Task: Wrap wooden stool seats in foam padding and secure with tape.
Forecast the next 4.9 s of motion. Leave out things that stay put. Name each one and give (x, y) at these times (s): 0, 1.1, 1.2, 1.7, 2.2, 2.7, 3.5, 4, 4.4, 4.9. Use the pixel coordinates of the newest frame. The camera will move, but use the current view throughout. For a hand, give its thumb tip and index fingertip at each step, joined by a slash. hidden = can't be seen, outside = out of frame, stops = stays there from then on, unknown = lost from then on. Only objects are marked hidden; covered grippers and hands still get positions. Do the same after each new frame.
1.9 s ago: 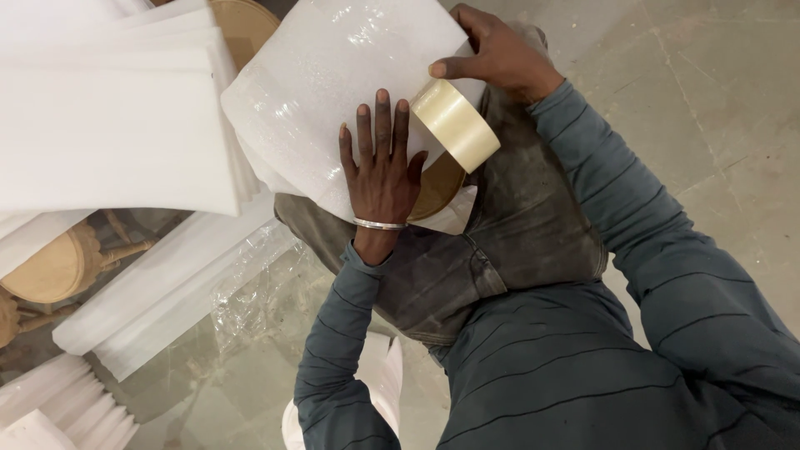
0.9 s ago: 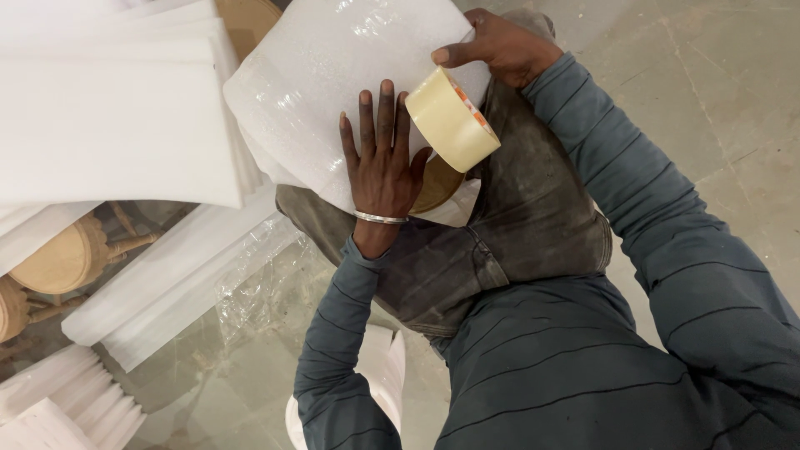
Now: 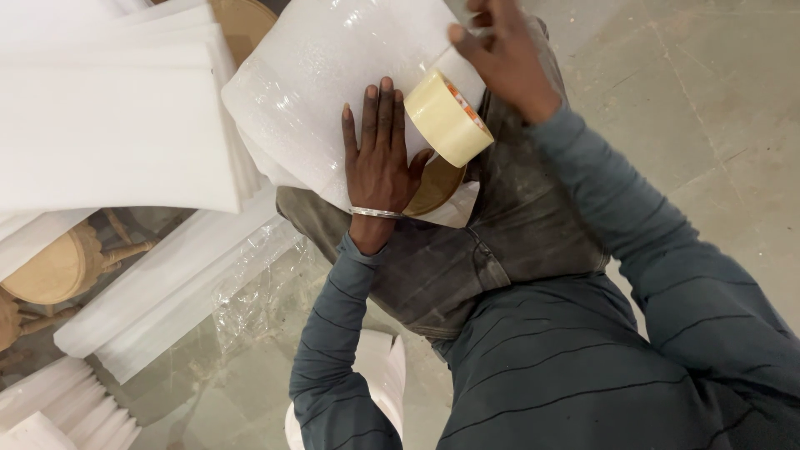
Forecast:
clear packing tape roll: (449, 119) (478, 144) (479, 143) (472, 139) (477, 143) (473, 156) (474, 167) (478, 168) (479, 155) (491, 180)
left hand: (435, 149)/(393, 92) (436, 128)/(400, 78) (454, 101)/(421, 44) (361, 15)/outside (443, 85)/(424, 12) (479, 112)/(480, 99) (481, 115)/(478, 114) (481, 113)/(475, 116) (475, 113)/(473, 114) (472, 114)/(466, 118)
right hand: (446, 47)/(457, 4) (448, 121)/(447, 117) (448, 123)/(447, 118) (446, 122)/(442, 121) (456, 123)/(457, 120) (457, 132)/(460, 120) (461, 138)/(462, 132) (472, 138)/(467, 133) (473, 142)/(471, 132) (503, 182)/(492, 182)

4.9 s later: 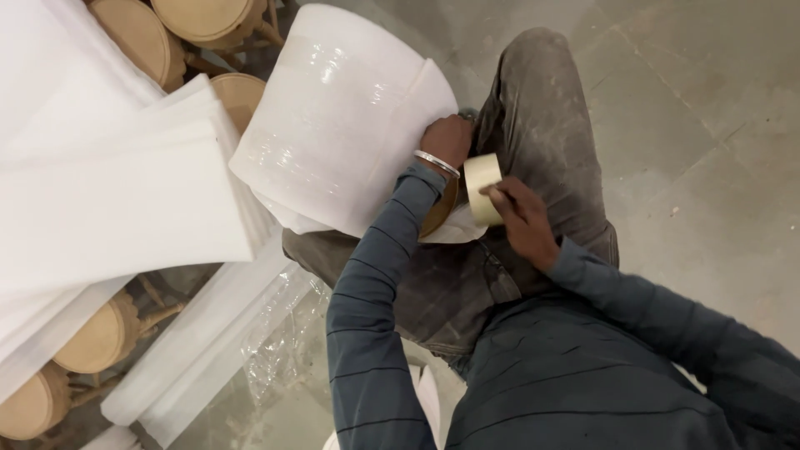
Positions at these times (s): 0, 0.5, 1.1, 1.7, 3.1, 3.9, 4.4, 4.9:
clear packing tape roll: (485, 190) (604, 96) (536, 118) (419, 265) (368, 315) (387, 290) (363, 312) (411, 434)
foam-wrapped stool: (342, 121) (342, 120) (335, 137) (335, 137) (369, 129) (372, 108) (323, 127) (290, 397)
left hand: (462, 133)/(458, 138) (464, 133)/(460, 123) (444, 192)/(448, 171) (416, 257)/(404, 219) (319, 222)/(311, 209) (360, 191)/(315, 206) (278, 275)/(276, 230) outside/(311, 433)
right hand: (495, 190)/(486, 192) (637, 105)/(618, 120) (536, 158)/(536, 142) (449, 262)/(433, 228) (400, 42)/(391, 33) (385, 37)/(372, 24) unknown

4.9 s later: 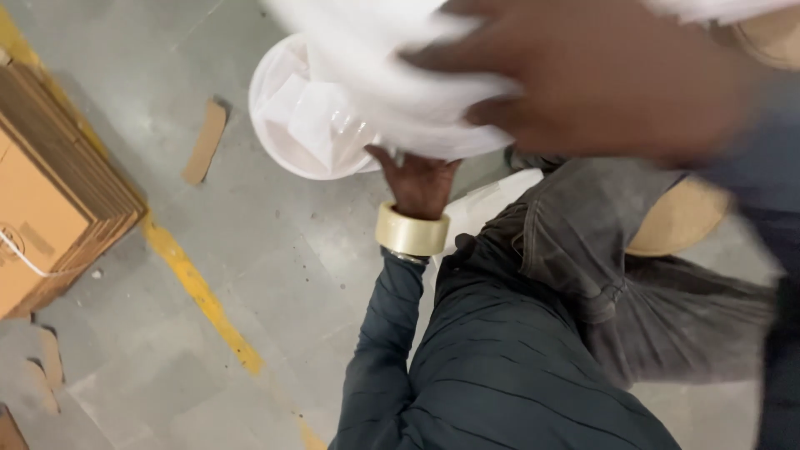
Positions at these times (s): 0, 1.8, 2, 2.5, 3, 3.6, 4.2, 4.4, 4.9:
clear packing tape roll: (412, 230) (411, 164) (446, 121) (695, 110) (688, 133) (632, 165) (644, 152) (649, 146) (645, 140)
foam-wrapped stool: (412, 63) (384, 115) stops
round wooden stool: (678, 215) (678, 215) (678, 215) outside outside (778, 209) (791, 213) (799, 210) (771, 205)
left hand: (367, 149)/(420, 111) (459, 104)/(467, 110) (523, 50)/(529, 56) outside (737, 172)/(715, 141) (707, 171)/(672, 156) (715, 169)/(683, 154) (726, 158)/(693, 151) (718, 155)/(686, 143)
right hand: (468, 125)/(423, 54) (784, 182)/(796, 153) (759, 192)/(784, 163) (740, 226)/(765, 203) (715, 218)/(728, 230) outside outside outside outside/(791, 166)

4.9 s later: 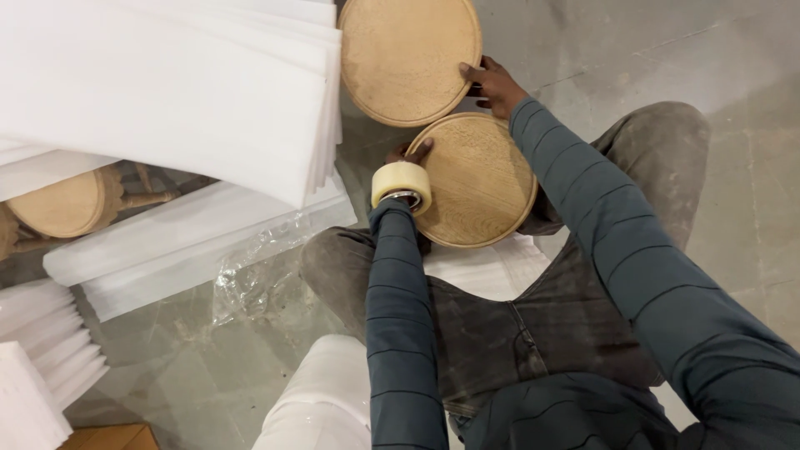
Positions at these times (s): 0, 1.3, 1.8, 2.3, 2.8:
clear packing tape roll: (401, 188) (401, 209) (399, 202) (384, 205) (347, 281)
round wooden stool: (470, 180) (480, 204) (477, 231) (485, 238) (485, 238)
round wooden stool: (410, 56) (385, 55) stops
long white foam sheet: (175, 98) hidden (475, 115) (460, 131) (514, 155)
left hand: (431, 141)/(417, 145) (395, 149)/(408, 144) (413, 143)/(392, 138) (433, 161)/(418, 147) (407, 220)/(423, 186)

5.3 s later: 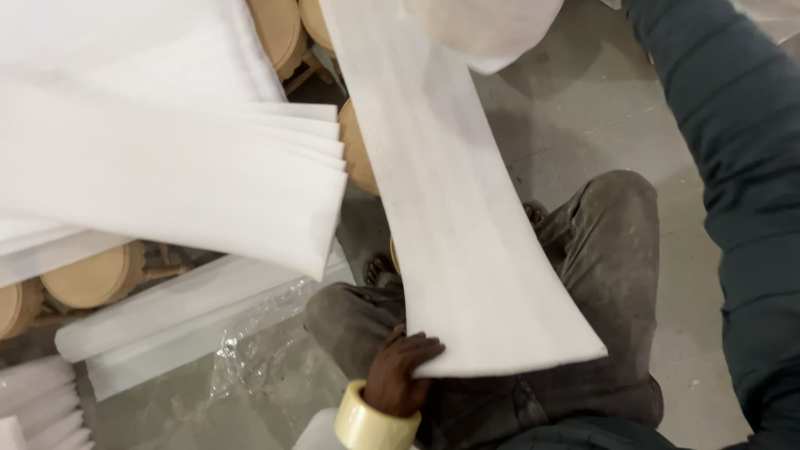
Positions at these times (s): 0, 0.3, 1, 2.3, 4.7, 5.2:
clear packing tape roll: (376, 419) (385, 387) (350, 369) hidden hidden hidden
long white foam sheet: (444, 188) (469, 227) (473, 246) (473, 246) hidden hidden
thinly foam-wrapped stool: hidden hidden (444, 118) (482, 105) hidden hidden
left hand: (426, 370)/(433, 345) (433, 346)/(444, 322) (427, 323)/(415, 272) unknown

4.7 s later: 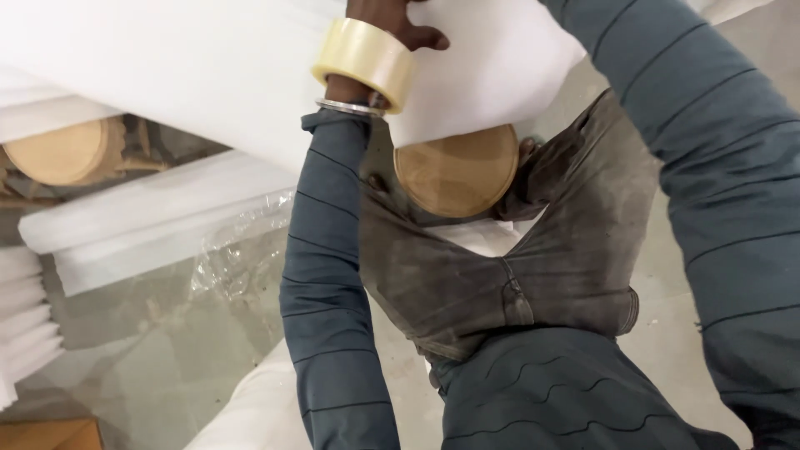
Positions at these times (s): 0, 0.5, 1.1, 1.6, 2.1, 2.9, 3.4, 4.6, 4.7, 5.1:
clear packing tape roll: hidden hidden (350, 85) (376, 92) (399, 75) (402, 59) (389, 78) (371, 116) (370, 116) (380, 117)
long white foam sheet: hidden hidden (485, 95) (489, 94) (499, 113) (511, 107) (522, 72) (494, 46) (491, 45) (492, 26)
thinly foam-wrapped stool: hidden hidden (459, 7) outside outside outside outside (514, 24) (512, 23) (523, 5)

